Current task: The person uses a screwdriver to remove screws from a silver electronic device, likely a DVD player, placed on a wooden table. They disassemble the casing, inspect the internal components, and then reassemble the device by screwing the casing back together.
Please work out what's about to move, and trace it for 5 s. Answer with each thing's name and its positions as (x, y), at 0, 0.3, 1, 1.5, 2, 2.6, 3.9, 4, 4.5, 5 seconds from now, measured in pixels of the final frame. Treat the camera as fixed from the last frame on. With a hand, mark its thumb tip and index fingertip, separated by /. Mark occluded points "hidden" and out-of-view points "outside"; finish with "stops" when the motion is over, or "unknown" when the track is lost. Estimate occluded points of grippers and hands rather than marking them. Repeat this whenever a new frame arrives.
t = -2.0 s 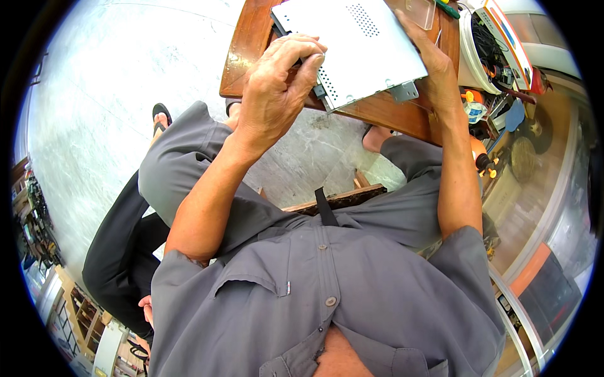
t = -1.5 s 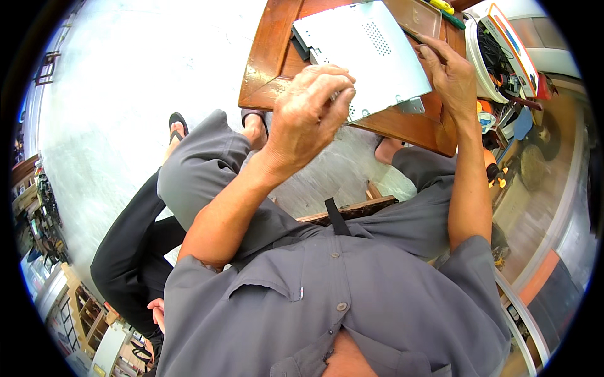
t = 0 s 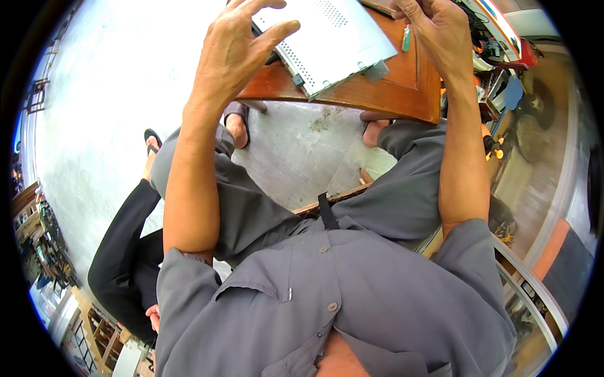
silver metal electronic device: (326, 40) (328, 35) (319, 29) (299, 27) (299, 31) (301, 32) (301, 23) stops
left hand: (294, 21)/(280, 3) (276, 9)/outside (283, 44)/(257, 13) (266, 53)/(243, 19) (254, 65)/(241, 29) (257, 69)/(244, 23) (316, 75)/(318, 41) (328, 86)/(330, 51) (328, 93)/(333, 59) (329, 89)/(336, 58)
right hand: outside/(399, 1) (400, 5)/(403, 15) (387, 16)/(390, 27) outside/(376, 2) outside (390, 18)/(390, 16) (404, 28)/(416, 29) (399, 32)/(417, 34) (407, 35)/(412, 24) (393, 18)/(402, 15)

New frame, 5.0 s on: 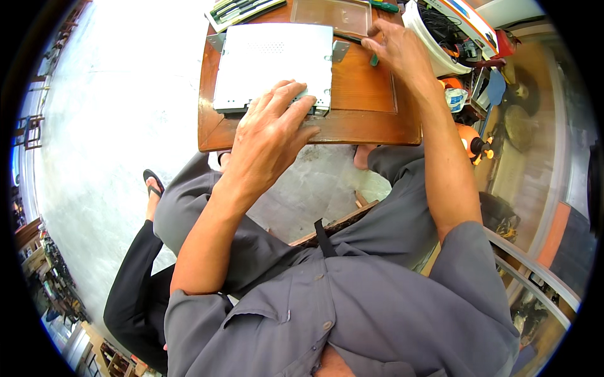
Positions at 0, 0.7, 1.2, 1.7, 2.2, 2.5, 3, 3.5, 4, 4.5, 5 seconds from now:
black screwdriver with dark green cap: (349, 37) (381, 15) (361, 28) (351, 32) (348, 35) (348, 35) (341, 36) stops
left hand: (310, 129)/(312, 98) (308, 134)/(312, 101) (309, 137)/(313, 103) (322, 133)/(319, 106) (323, 135)/(319, 107) (316, 135)/(318, 107) (311, 117)/(310, 94) (292, 76)/(285, 56) (301, 45)/(293, 35) (339, 30)/(345, 22) (343, 34)/(344, 35)
right hand: (367, 41)/(375, 36) (384, 13)/(384, 11) (367, 12)/(371, 15) (358, 17)/(362, 22) (354, 17)/(359, 22) (352, 20)/(358, 23) (333, 8)/(360, 19) (335, 21)/(368, 35) (338, 28)/(354, 29) (336, 18)/(348, 17) (331, 7)/(331, 4)

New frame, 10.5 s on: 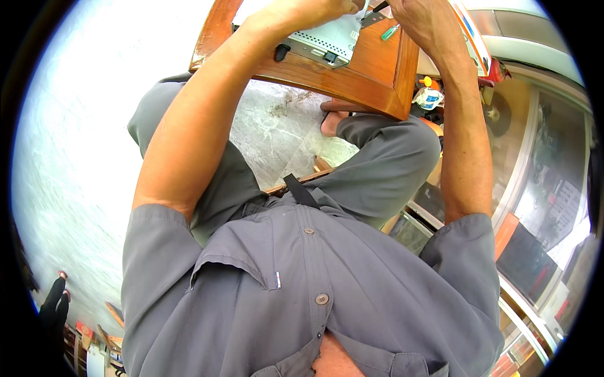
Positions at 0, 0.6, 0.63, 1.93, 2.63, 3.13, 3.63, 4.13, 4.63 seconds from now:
black screwdriver with dark green cap: (380, 7) (370, 4) (370, 4) (424, 0) outside outside outside outside outside
left hand: (349, 5)/(348, 4) (353, 14)/(352, 8) (355, 15)/(353, 9) outside outside outside outside outside outside
right hand: outside outside outside (448, 0)/outside outside outside outside outside outside

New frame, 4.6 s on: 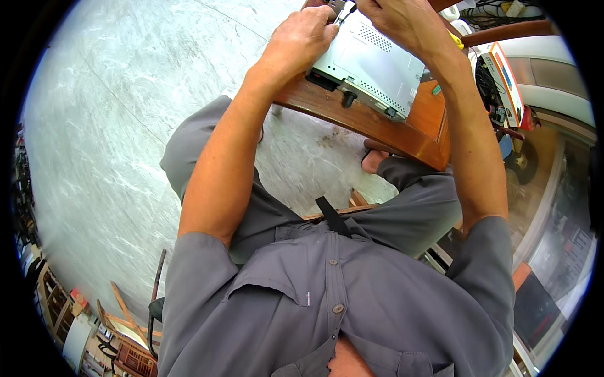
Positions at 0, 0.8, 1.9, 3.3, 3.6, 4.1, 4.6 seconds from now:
left hand: (335, 26)/(330, 18) outside outside outside/(368, 1) outside outside (362, 4)/(370, 8)

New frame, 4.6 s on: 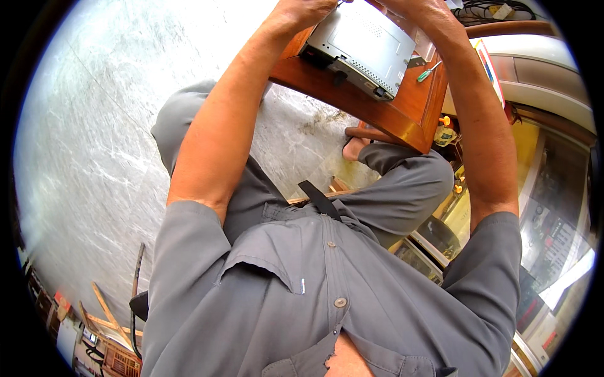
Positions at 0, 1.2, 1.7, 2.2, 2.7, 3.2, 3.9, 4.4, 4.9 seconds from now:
black screwdriver with dark green cap: (341, 3) hidden hidden outside outside outside stops
left hand: outside outside outside (341, 6)/(336, 3) (336, 6)/(337, 3) (329, 4)/(334, 3) outside/(335, 2) outside (340, 4)/outside

